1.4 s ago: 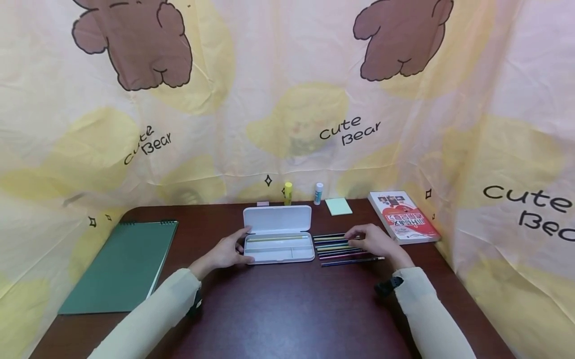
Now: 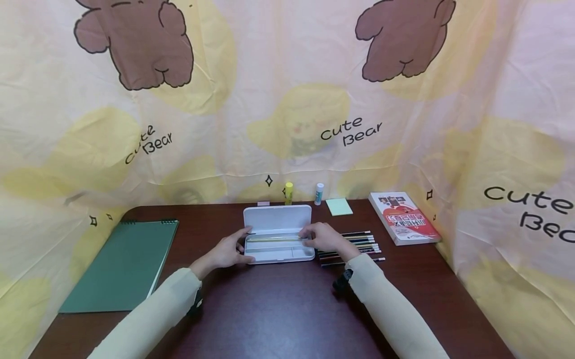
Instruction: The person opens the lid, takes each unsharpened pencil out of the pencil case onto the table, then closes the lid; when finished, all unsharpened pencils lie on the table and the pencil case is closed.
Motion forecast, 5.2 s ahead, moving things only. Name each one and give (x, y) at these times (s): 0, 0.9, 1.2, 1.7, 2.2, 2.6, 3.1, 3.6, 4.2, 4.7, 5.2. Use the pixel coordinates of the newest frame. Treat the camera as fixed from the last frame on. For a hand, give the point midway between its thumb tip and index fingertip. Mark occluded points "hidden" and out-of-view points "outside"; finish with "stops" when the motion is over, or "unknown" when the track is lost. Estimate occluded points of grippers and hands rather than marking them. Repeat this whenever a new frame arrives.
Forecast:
yellow unsharpened pencil: (278, 240) (278, 247) (278, 247) (279, 246) (292, 243) (305, 243) (330, 245) (347, 252) (350, 258) stops
right hand: (306, 242) (304, 248) (304, 247) (305, 246) (318, 243) (332, 241) (356, 243) (371, 251) (375, 255) (371, 250) (353, 238)

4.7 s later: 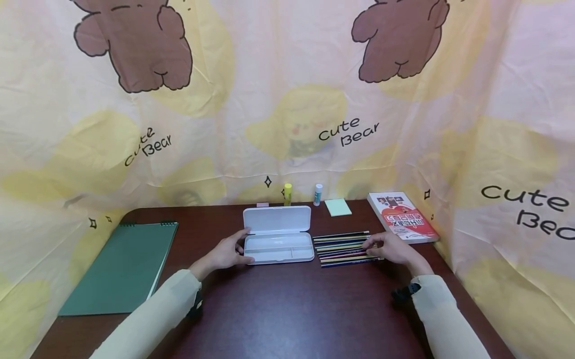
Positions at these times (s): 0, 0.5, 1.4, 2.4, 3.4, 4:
right hand: (370, 250) (352, 239) (319, 223) (317, 218) (312, 240) (312, 244)

